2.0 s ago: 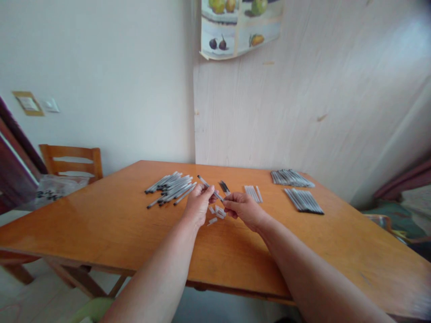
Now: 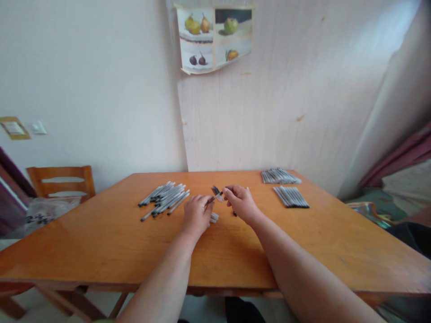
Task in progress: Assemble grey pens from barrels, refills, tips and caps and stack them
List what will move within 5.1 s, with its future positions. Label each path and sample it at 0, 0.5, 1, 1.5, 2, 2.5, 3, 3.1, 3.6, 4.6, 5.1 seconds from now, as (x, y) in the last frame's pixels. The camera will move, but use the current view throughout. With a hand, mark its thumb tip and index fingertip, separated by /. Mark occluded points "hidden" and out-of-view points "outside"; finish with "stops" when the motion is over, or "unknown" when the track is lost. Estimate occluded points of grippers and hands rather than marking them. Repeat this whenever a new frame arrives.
grey pen with black end: (215, 197) (216, 199) (210, 194) (209, 195) (235, 178) (299, 193) (299, 194) (299, 194) (299, 194) (299, 194) hidden
left hand: (214, 204)/(215, 201) (208, 204)/(210, 196) (193, 192)/(194, 194) (194, 194)/(191, 196) stops
right hand: (225, 191)/(223, 194) (225, 197)/(225, 201) (226, 193)/(227, 199) (225, 196)/(224, 197) (251, 185)/(251, 190) (305, 196)/(305, 201) (302, 200)/(302, 205) (300, 201)/(302, 206) (299, 203)/(300, 208) (303, 202)/(303, 209) (291, 197)/(290, 203)

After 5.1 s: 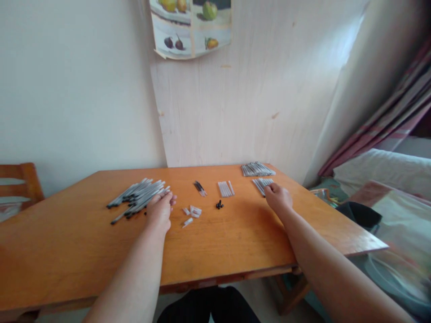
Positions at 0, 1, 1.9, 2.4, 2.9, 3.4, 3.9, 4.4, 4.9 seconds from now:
translucent grey pen barrel: (231, 188) (231, 188) (231, 188) (232, 184) (234, 181) (205, 180) (194, 191) (191, 187) (188, 187)
left hand: (175, 193)/(173, 194) (159, 197)/(157, 194) (175, 192)/(176, 192) (176, 192)/(178, 193) (177, 192)/(179, 193) (184, 193)/(184, 185) (195, 196)/(195, 188) (186, 195)/(188, 195) (184, 194)/(186, 195)
right hand: (268, 188)/(267, 193) (258, 191)/(258, 196) (227, 193)/(227, 194) unknown

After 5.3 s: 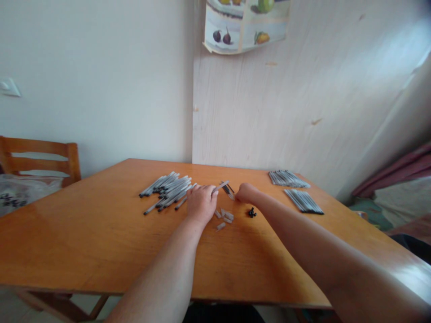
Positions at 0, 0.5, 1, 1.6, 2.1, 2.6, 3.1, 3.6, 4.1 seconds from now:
translucent grey pen barrel: (220, 187) (218, 185) (218, 181) (221, 182) (223, 193) (225, 194) (228, 198) (234, 199) (235, 201)
thin black ink refill: (231, 188) (231, 187) (222, 189) (246, 187) (266, 179) (265, 184) (264, 186) (249, 194) hidden
left hand: (216, 193)/(216, 194) (217, 192)/(217, 193) (221, 187)/(224, 189) (222, 188)/(224, 189) (223, 198)/(222, 197) (223, 201)/(223, 200) (228, 204)/(228, 203) (233, 205)/(232, 205) (238, 203)/(235, 203)
right hand: (237, 198)/(240, 196) (235, 194)/(240, 196) (230, 201)/(231, 206) (247, 187)/(247, 190) (277, 174)/(275, 179) (270, 177)/(270, 181) (272, 176)/(270, 181) (250, 190)/(246, 189) (246, 195)/(243, 193)

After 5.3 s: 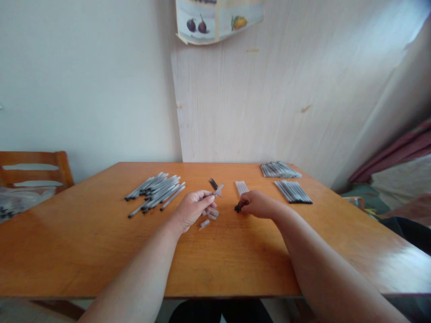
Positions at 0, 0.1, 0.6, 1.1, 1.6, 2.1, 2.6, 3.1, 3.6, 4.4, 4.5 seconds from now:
translucent grey pen barrel: (216, 193) (216, 193) (216, 194) (221, 195) (221, 197) stops
small black pen end cap: (239, 206) (239, 206) (241, 199) (232, 186) (232, 188) (232, 192) stops
left hand: (216, 198)/(216, 200) (216, 198)/(216, 200) (217, 199)/(217, 201) (220, 201)/(219, 203) (219, 203)/(219, 205) (220, 205)/(221, 207) (221, 205)/(221, 207) (219, 204)/(220, 207) (221, 208)/(222, 208) (221, 206)/(221, 207) (220, 204)/(220, 207)
right hand: (246, 211)/(242, 212) (246, 212)/(243, 213) (244, 204)/(247, 207) (235, 186)/(234, 188) (234, 188)/(234, 190) (234, 191)/(234, 192) (234, 193)/(233, 194) (232, 194)/(232, 193) (229, 190)/(240, 202) (231, 187)/(238, 203) (234, 185)/(236, 200)

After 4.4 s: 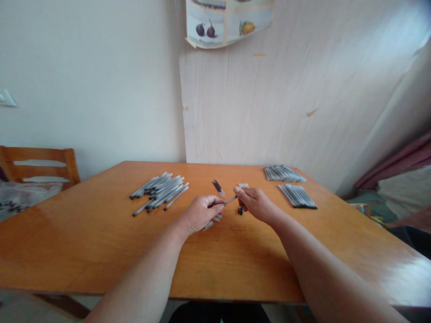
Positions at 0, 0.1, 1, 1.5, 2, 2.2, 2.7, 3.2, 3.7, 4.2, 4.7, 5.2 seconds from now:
translucent grey pen barrel: (226, 202) (226, 202) (226, 201) (225, 200) (225, 200) (226, 200) (224, 200) (207, 187) (201, 186) (199, 186) (202, 188) (205, 189)
small black pen end cap: (236, 196) (237, 196) hidden hidden hidden hidden hidden (209, 173) (198, 169) (188, 171) (191, 173) (193, 173)
small translucent pen tip: (209, 224) (209, 224) (209, 224) (209, 224) (209, 224) (209, 224) (209, 224) (209, 224) (210, 229) (215, 207) stops
left hand: (225, 208)/(225, 209) (225, 206)/(225, 209) (224, 203)/(223, 211) (223, 200)/(223, 209) (223, 201)/(223, 208) (224, 202)/(224, 209) (225, 207)/(223, 209) (211, 191)/(210, 192) (205, 186)/(203, 189) (204, 184)/(201, 188) (206, 186)/(204, 190) (210, 188)/(207, 192)
right hand: (236, 190)/(242, 206) (239, 187)/(240, 202) (236, 190)/(239, 199) (235, 189)/(237, 197) (235, 189)/(237, 197) (234, 189)/(237, 198) (233, 189)/(236, 198) (220, 212)/(219, 215) (214, 231)/(215, 234) (215, 208)/(218, 214) stops

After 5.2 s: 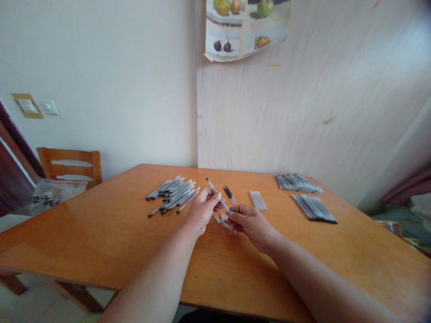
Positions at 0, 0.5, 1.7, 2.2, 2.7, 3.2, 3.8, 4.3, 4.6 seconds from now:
translucent grey pen barrel: (218, 195) (217, 195) (219, 195) (220, 195) (224, 195) (224, 196) (225, 194) (227, 192) (229, 190)
small black pen end cap: (207, 179) (205, 180) (202, 185) (201, 186) hidden hidden (206, 186) (209, 184) (213, 180)
left hand: (223, 194)/(219, 198) (223, 193)/(219, 197) (213, 188)/(208, 189) (210, 188)/(205, 190) (206, 188)/(206, 189) (207, 191)/(208, 188) (207, 192)/(207, 188) (208, 195)/(208, 192) (209, 197)/(210, 195)
right hand: (228, 214)/(230, 218) (228, 212)/(231, 217) (236, 208)/(237, 208) (238, 205)/(240, 206) (240, 205)/(242, 204) (242, 206)/(242, 208) (244, 205)/(243, 208) (244, 203)/(245, 206) (245, 201)/(245, 205)

